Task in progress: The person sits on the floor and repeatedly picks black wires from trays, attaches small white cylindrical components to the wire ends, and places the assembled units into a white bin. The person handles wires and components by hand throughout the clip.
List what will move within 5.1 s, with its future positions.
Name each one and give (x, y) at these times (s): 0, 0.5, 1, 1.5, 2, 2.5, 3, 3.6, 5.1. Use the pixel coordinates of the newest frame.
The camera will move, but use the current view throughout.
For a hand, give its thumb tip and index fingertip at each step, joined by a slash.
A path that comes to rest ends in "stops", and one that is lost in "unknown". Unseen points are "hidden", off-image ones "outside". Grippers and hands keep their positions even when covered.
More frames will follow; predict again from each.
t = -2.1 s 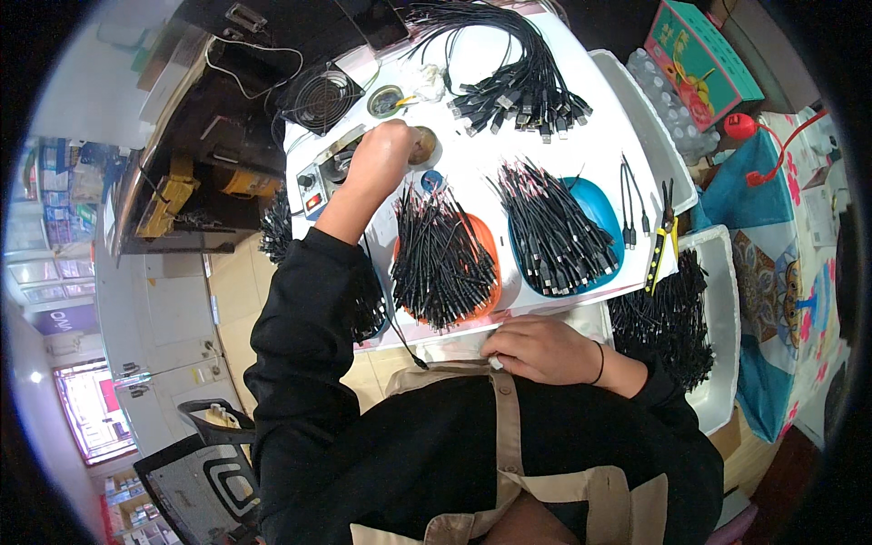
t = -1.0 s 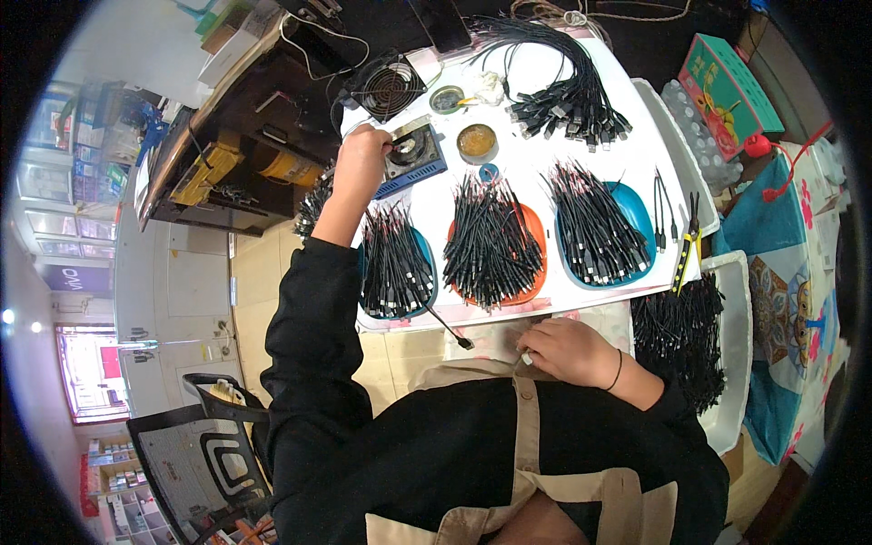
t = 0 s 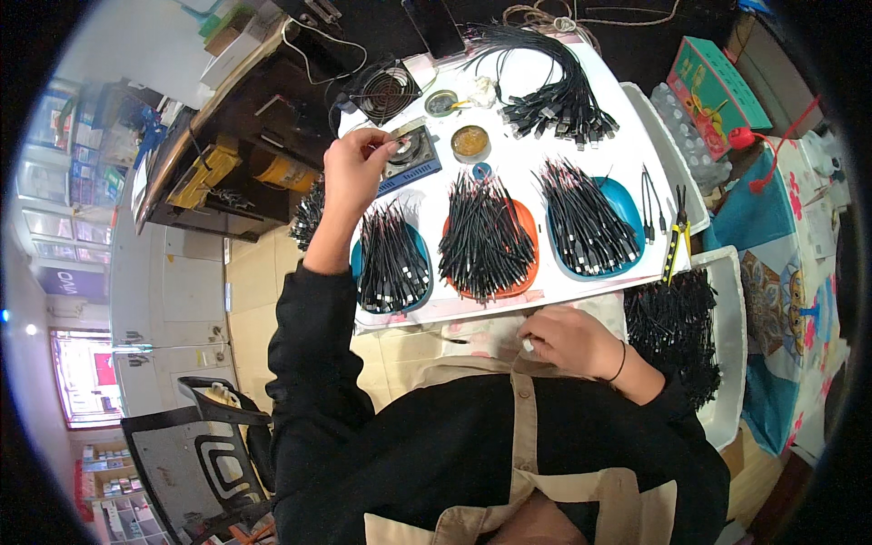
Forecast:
black multi-head charging cable: (416, 323) (538, 360) (792, 340) (688, 298) hidden hidden hidden hidden hidden
short black cable: hidden hidden hidden hidden hidden hidden (339, 208) (358, 249) (446, 305)
left hand: (395, 146)/(392, 144) (572, 299)/(578, 272) (507, 344)/(515, 326) (456, 337)/(461, 331) (386, 248)/(378, 253) (396, 240)/(386, 247) (335, 218)/(330, 217) (344, 240)/(356, 235) (444, 273)/(452, 269)
right hand: (533, 343)/(526, 332) (534, 365)/(532, 323) (765, 362)/(775, 346) (679, 307)/(689, 305) (719, 311)/(719, 309) (590, 254)/(584, 242) (499, 231)/(502, 229) (493, 243)/(490, 241) (519, 232)/(500, 233)

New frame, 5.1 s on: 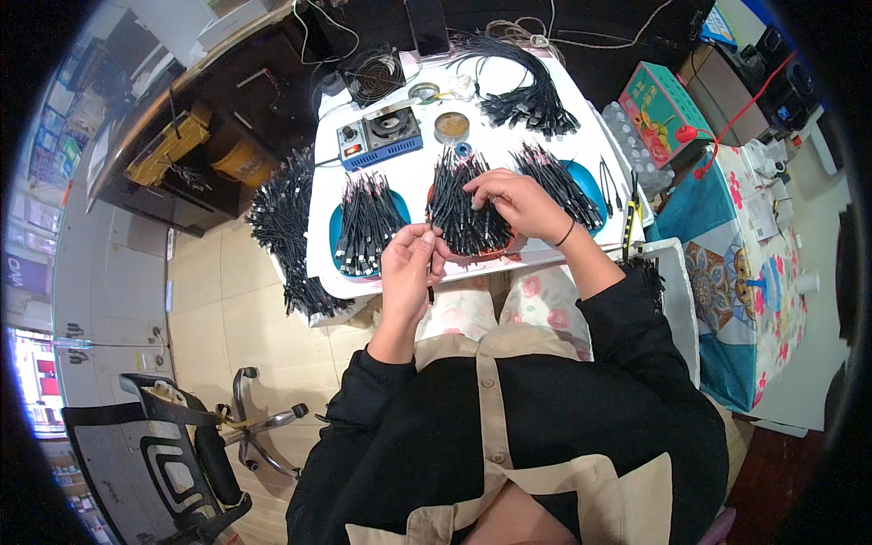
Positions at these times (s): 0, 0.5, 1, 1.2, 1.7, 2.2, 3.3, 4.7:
short black cable: (431, 266) (434, 266) (470, 255) (477, 267) (484, 278) (492, 296) (495, 307) hidden
short black cable: hidden (481, 206) (478, 252) (483, 265) (487, 275) (496, 296) (498, 307) hidden
left hand: (430, 233)/(437, 231) (435, 229)/(443, 228) (456, 224)/(466, 217) (470, 233)/(479, 228) (486, 248)/(496, 248) (491, 258)/(502, 260) (494, 280)/(506, 268) (518, 282)/(525, 272)
right hand: (498, 200)/(482, 201) (492, 196)/(497, 197) (486, 268)/(489, 266) (492, 277)/(495, 272) (508, 242)/(502, 231) (519, 252)/(518, 239) (524, 267)/(515, 258) (527, 259)/(505, 249)

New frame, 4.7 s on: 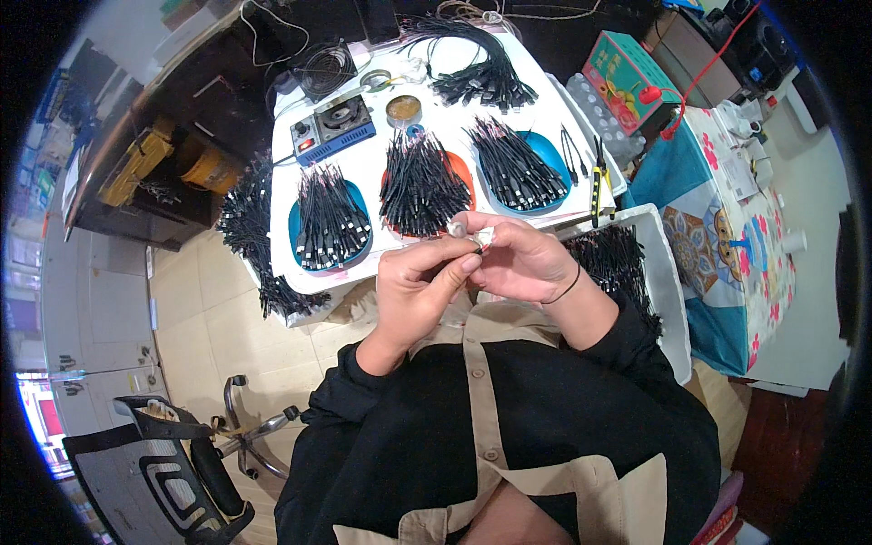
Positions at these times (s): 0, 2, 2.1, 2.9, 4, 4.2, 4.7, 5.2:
short black cable: hidden (484, 265) (484, 265) (491, 300) (443, 268) (436, 269) (446, 269) (427, 236)
short black cable: hidden (489, 268) (489, 268) (494, 303) (446, 268) (439, 269) (449, 269) (432, 238)
long black USB cable: hidden hidden hidden hidden hidden hidden (506, 67) (512, 49)
bundle of long black USB cables: (490, 68) (490, 68) (490, 68) (490, 68) (490, 68) (486, 64) (506, 85) (502, 78)
left hand: (473, 259)/(480, 247) (486, 224)/(496, 217) (487, 224)/(498, 219) (503, 243)/(515, 245) (451, 238)/(461, 238) (446, 234)/(456, 236) (454, 228)/(465, 232) (406, 180)/(425, 173)
right hand: (481, 233)/(457, 225) (516, 235)/(519, 223) (519, 231)/(520, 217) (532, 236)/(521, 219) (500, 48)/(516, 56) (476, 54)/(500, 54) (506, 74)/(509, 72) (499, 7)/(504, 9)

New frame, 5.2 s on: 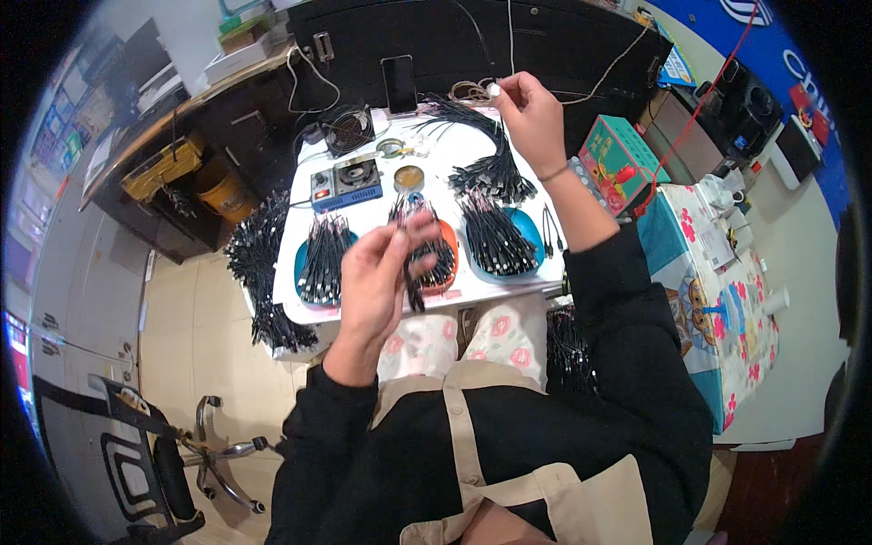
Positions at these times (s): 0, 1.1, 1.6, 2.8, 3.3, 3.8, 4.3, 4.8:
short black cable: (410, 279) hidden (450, 399) (436, 380) (421, 403) (423, 412) (469, 365) (470, 375)
short black cable: (414, 282) hidden (455, 399) (438, 381) (424, 405) (425, 413) (470, 366) (471, 375)
long black USB cable: (501, 134) (445, 407) (459, 424) (457, 400) (451, 417) (451, 423) (468, 366) (469, 376)
left hand: (400, 233)/(416, 229) (449, 336)/(457, 323) (459, 350)/(472, 349) (458, 347)/(467, 344) (456, 372)/(461, 372) (461, 383)/(467, 385) (456, 379)/(464, 362) (456, 387)/(464, 374)
right hand: (494, 97)/(499, 97) (477, 331)/(479, 318) (488, 343)/(477, 331) (484, 318)/(475, 322) (512, 331)/(507, 331) (487, 381)/(486, 372) (485, 363)/(481, 358) (486, 374)/(486, 368)

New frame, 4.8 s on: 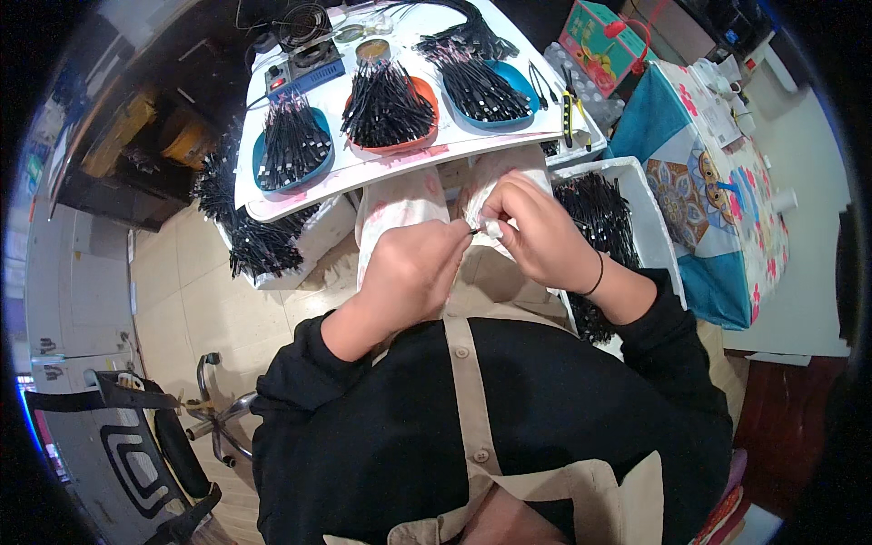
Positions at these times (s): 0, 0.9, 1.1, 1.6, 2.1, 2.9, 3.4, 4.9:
short black cable: (473, 232) (458, 267) (464, 266) (450, 292) (452, 297) (457, 304) (473, 281) hidden
short black cable: (474, 232) (460, 268) (465, 267) (454, 296) (456, 299) (460, 304) (476, 281) hidden
long black USB cable: (471, 233) (456, 267) (462, 266) (446, 307) (447, 313) (451, 323) (471, 281) (315, 198)
left hand: (457, 250)/(465, 230) (452, 271)/(462, 266) (453, 271)/(463, 263) (439, 260)/(454, 255) (440, 277)/(468, 261) (447, 280)/(463, 270) (466, 286)/(475, 274) (365, 55)/(368, 52)
right hand: (493, 229)/(492, 220) (492, 260)/(478, 235) (486, 267)/(482, 252) (496, 245)/(487, 224) (485, 254)/(479, 265) (495, 270)/(486, 254) (500, 281)/(495, 271) (456, 246)/(453, 240)

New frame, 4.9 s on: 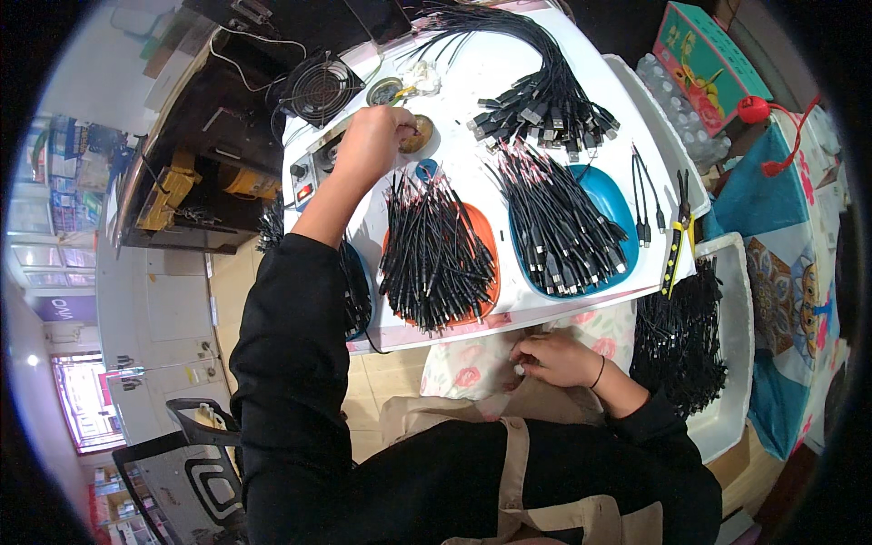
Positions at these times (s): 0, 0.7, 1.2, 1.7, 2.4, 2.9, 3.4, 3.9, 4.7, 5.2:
long black USB cable: (368, 334) (371, 333) (374, 326) (373, 329) (356, 354) (638, 424) (683, 315) hidden hidden hidden
short black cable: hidden hidden hidden hidden hidden hidden hidden hidden (384, 252) (329, 300)
left hand: (408, 132)/(412, 125) (357, 140)/(355, 133) (317, 153)/(316, 147) (324, 147)/(324, 143) (296, 200)/(296, 198) outside outside outside outside outside
right hand: (520, 370)/(519, 359) (525, 363)/(530, 353) (528, 361)/(534, 350) (527, 359)/(533, 348) (524, 370)/(520, 359) (620, 443)/(620, 419) (675, 324)/(679, 331) (607, 373)/(615, 366) (372, 234)/(387, 238) (322, 290)/(331, 275)

